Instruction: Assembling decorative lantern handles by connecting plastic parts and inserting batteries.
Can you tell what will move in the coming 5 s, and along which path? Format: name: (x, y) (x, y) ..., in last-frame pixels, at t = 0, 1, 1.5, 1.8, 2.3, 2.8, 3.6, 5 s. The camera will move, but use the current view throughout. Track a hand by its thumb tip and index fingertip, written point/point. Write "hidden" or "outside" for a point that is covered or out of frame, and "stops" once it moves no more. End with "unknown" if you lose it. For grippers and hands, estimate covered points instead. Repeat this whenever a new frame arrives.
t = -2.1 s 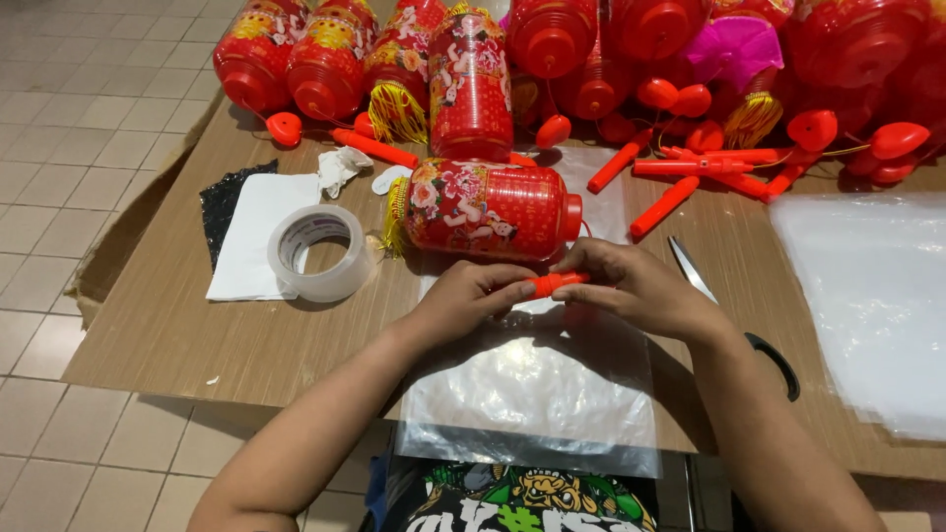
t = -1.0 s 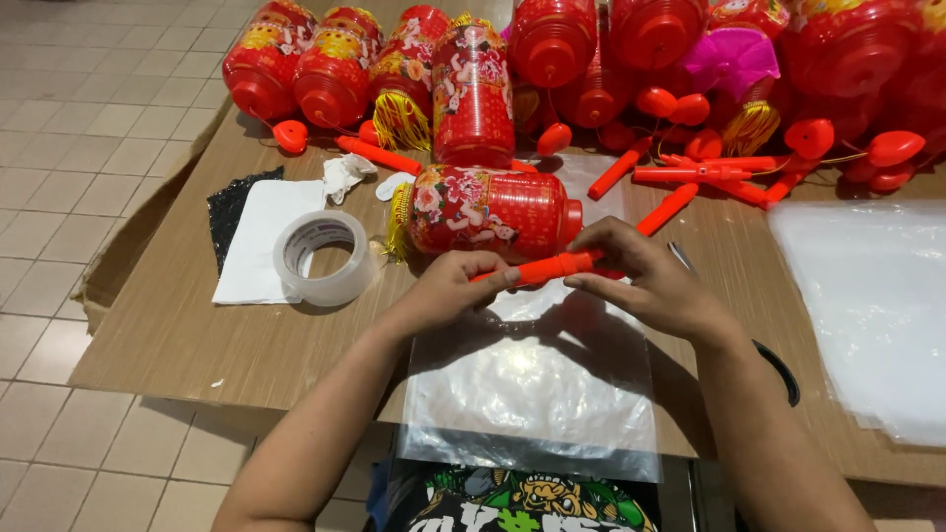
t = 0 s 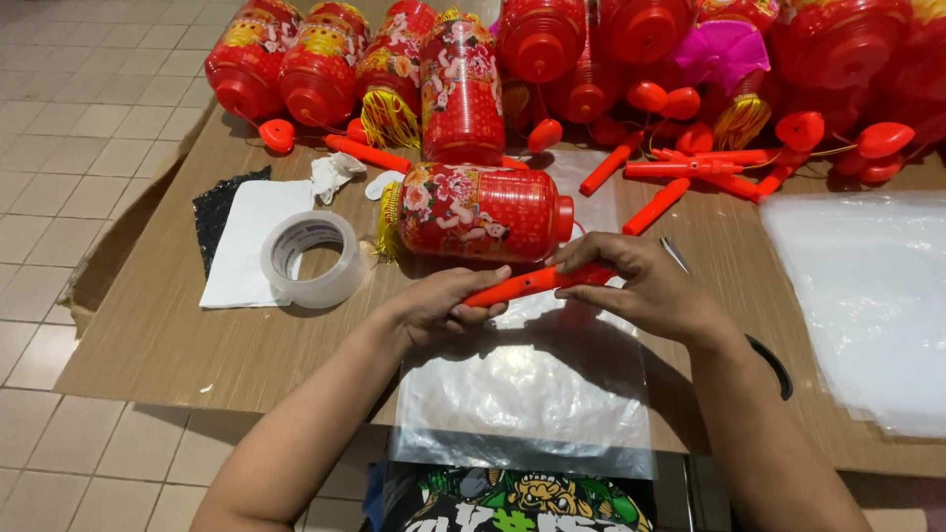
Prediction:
red plastic handle tube: (510, 288) (522, 279) (531, 281) (510, 281) (587, 337) (571, 360) (608, 331) (587, 366)
red plastic handle cap: (573, 273) (579, 267) (581, 263) (559, 216) (607, 245) (554, 273) (525, 272) (517, 288)
red plastic heart ornament: (596, 273) hidden hidden (597, 221) hidden hidden hidden hidden
blue and white AA battery: hidden hidden hidden hidden hidden (556, 306) (635, 287) (581, 322)
left hand: (508, 267)/(493, 313) (519, 290)/(505, 277) (519, 270)/(516, 301) (502, 252)/(528, 294) (535, 305)/(545, 314) (553, 258)/(574, 271) (516, 247)/(561, 241) (500, 256)/(572, 273)
right hand: (565, 293)/(565, 272) (567, 284)/(559, 264) (570, 272)/(563, 252) (602, 246)/(642, 202) (595, 317)/(566, 299) (579, 349)/(542, 355) (599, 349)/(589, 315) (570, 384)/(581, 357)

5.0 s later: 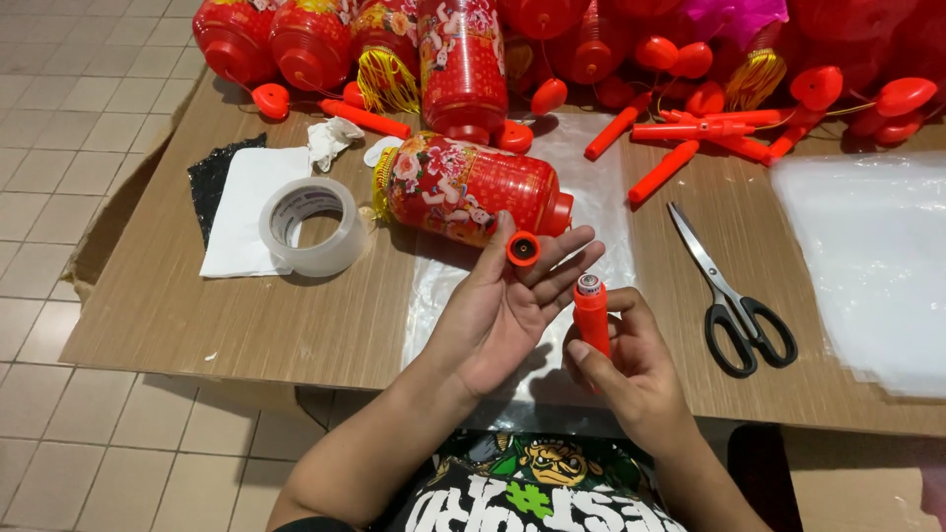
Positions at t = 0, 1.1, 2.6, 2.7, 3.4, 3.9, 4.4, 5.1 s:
red plastic handle tube: (594, 328) (587, 323) (599, 319) (599, 320) (593, 321) (592, 333) (586, 339) (582, 349)
red plastic handle cap: (523, 250) (561, 261) (560, 257) (560, 258) (558, 262) (553, 269) stops
blue and white AA battery: (588, 284) (570, 279) hidden hidden hidden hidden hidden hidden
left hand: (506, 216)/(579, 234) (551, 233)/(576, 248) (570, 243)/(576, 252) (568, 242)/(576, 256) (562, 245)/(576, 262) (548, 253)/(573, 261) (547, 258)/(573, 264) (550, 262)/(571, 265)
right hand: (577, 345)/(587, 319) (584, 341)/(567, 311) (577, 326)/(593, 294) (576, 326)/(591, 295) (579, 323)/(582, 305) (591, 342)/(566, 311) (606, 313)/(556, 342) (595, 311)/(556, 344)

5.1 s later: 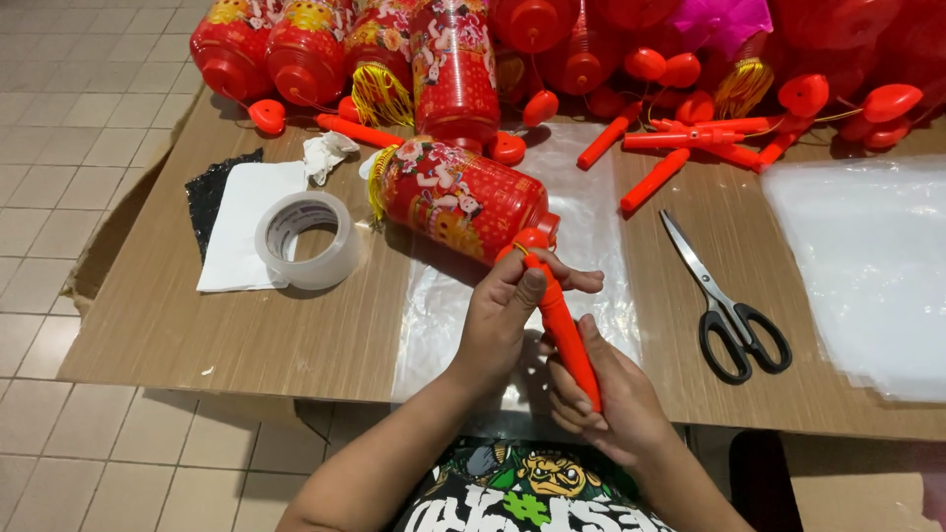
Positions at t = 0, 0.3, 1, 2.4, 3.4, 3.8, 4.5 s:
red decorated lantern with gold tassel: (463, 202) (463, 202) (463, 202) (463, 202) (463, 202) (494, 214) (511, 244)
red plastic handle tube: (575, 359) (568, 349) (576, 348) (566, 359) (619, 334) (706, 315) (665, 294)
red plastic handle cap: (544, 285) (545, 283) (544, 279) (560, 289) (609, 259) (715, 236) (670, 216)
red plastic heart ornament: (531, 241) (520, 243) (535, 237) (550, 243) (577, 226) (646, 218) (606, 139)
left hand: (540, 273)/(561, 276) (541, 265)/(561, 270) (537, 269)/(567, 274) (563, 285)/(583, 295) (501, 269)/(510, 245) (452, 244)/(501, 170) (487, 235)/(509, 212)
right hand: (589, 321)/(551, 354) (582, 328)/(551, 339) (589, 319)/(553, 358) (586, 310)/(547, 379) (623, 315)/(599, 325) (722, 297)/(677, 307) (685, 266)/(645, 279)

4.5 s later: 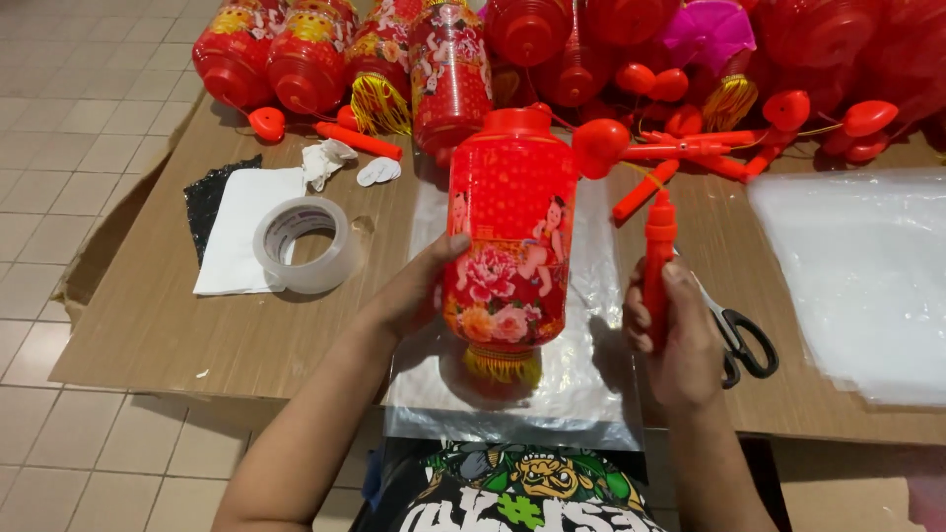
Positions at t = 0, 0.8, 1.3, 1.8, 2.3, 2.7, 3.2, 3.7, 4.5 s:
red decorated lantern with gold tassel: (508, 244) (476, 211) (499, 237) (495, 225) (474, 236) stops
red plastic handle tube: (656, 296) (620, 295) (659, 303) (655, 343) (578, 381) (623, 433) (585, 375) (573, 351) (578, 367)
red plastic handle cap: (661, 220) (618, 229) (660, 234) (647, 273) (559, 304) (589, 364) (539, 313) (537, 302) (541, 298)
red plastic heart ornament: (600, 146) (573, 138) (607, 234) (576, 249) (509, 269) (513, 300) (455, 308) (460, 302) (464, 295)
left hand: (484, 237)/(506, 216) (470, 274)/(449, 190) (474, 236)/(500, 215) (460, 275)/(483, 182) (525, 330)/(529, 311) (527, 414)/(551, 372) (529, 305)/(558, 306) (539, 297)/(561, 299) (534, 293)/(560, 298)
right hand: (676, 268)/(637, 281) (621, 278)/(598, 278) (677, 280)/(635, 278) (662, 326)/(622, 326) (579, 385)/(543, 349) (627, 450)/(581, 399) (584, 350)/(547, 364) (564, 359)/(556, 328) (577, 347)/(549, 361)

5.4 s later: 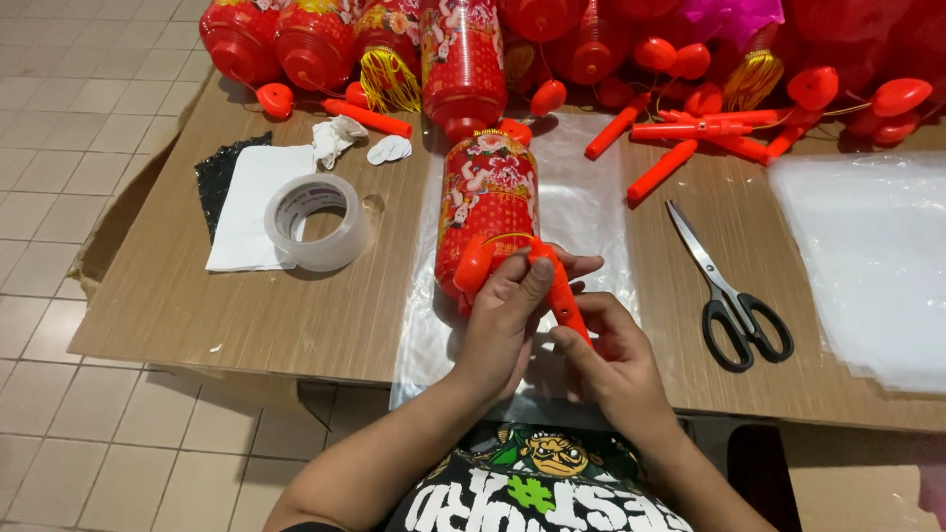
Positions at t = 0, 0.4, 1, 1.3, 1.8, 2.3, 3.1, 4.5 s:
red plastic handle tube: (571, 322) (575, 316) (574, 313) (565, 323) (584, 311) (576, 309) (648, 275) (639, 233)
red plastic handle cap: (548, 265) (553, 259) (556, 259) (552, 255) (563, 264) (559, 259) (557, 341) (539, 374)
red plastic heart ornament: (475, 263) (477, 259) (479, 260) (477, 255) (484, 263) (487, 259) (506, 299) hidden
blue and white AA battery: hidden hidden hidden hidden hidden hidden (657, 229) (561, 273)
left hand: (545, 261)/(571, 263) (552, 257)/(577, 259) (558, 258)/(583, 262) (556, 254)/(580, 260) (567, 265)/(583, 262) (558, 259)/(577, 257) (578, 341)/(561, 284) (514, 234)/(585, 240)
right hand: (564, 329)/(558, 310) (558, 328)/(563, 303) (557, 322)/(569, 320) (575, 315)/(537, 306) (570, 323)/(582, 314) (563, 329)/(573, 321) (628, 287)/(642, 272) (643, 247)/(640, 212)

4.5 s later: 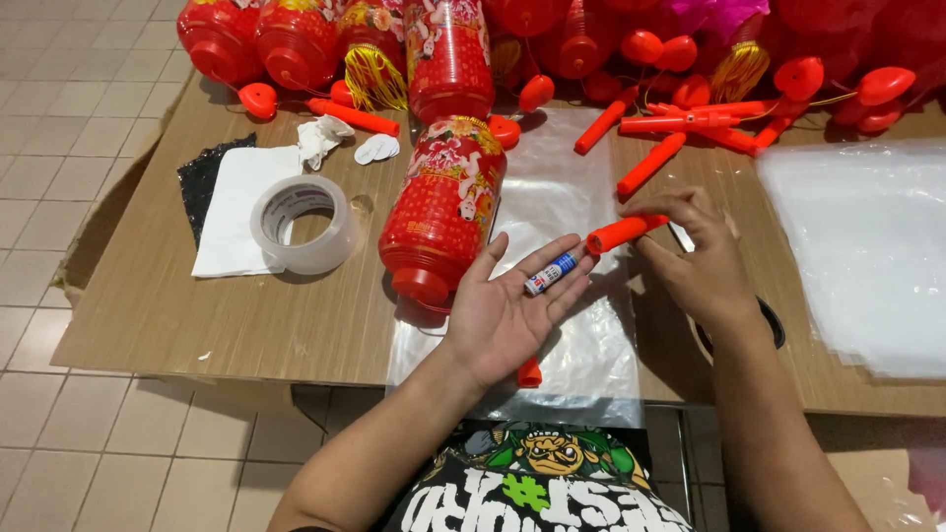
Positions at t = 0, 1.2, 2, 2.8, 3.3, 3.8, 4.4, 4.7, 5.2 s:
red plastic handle tube: (627, 231) (576, 245) (589, 246) (589, 246) (589, 246) (589, 246) (589, 246) (589, 246) (577, 246)
red plastic handle cap: (529, 372) (529, 372) (529, 372) (529, 372) (529, 372) (529, 372) (531, 382) (529, 381) (559, 333)
blue and white AA battery: (550, 273) (528, 297) (548, 297) (762, 153) stops
blue and white AA battery: hidden (540, 269) hidden (556, 285) (560, 284) (701, 179) (767, 175) stops
left hand: (502, 235)/(574, 239) (495, 235)/(562, 232) (516, 254)/(564, 264) (551, 285)/(574, 260) (528, 258)/(576, 253) (556, 299)/(583, 264) (513, 377)/(546, 372) (517, 386)/(533, 388) (569, 352)/(576, 316)
right hand: (631, 244)/(627, 210) (581, 258)/(582, 235) (545, 310)/(534, 288) (745, 160)/(763, 146) (612, 274)/(600, 226) (683, 210)/(689, 183) (760, 171)/(772, 168) (754, 176)/(778, 165) (577, 259)/(588, 231)

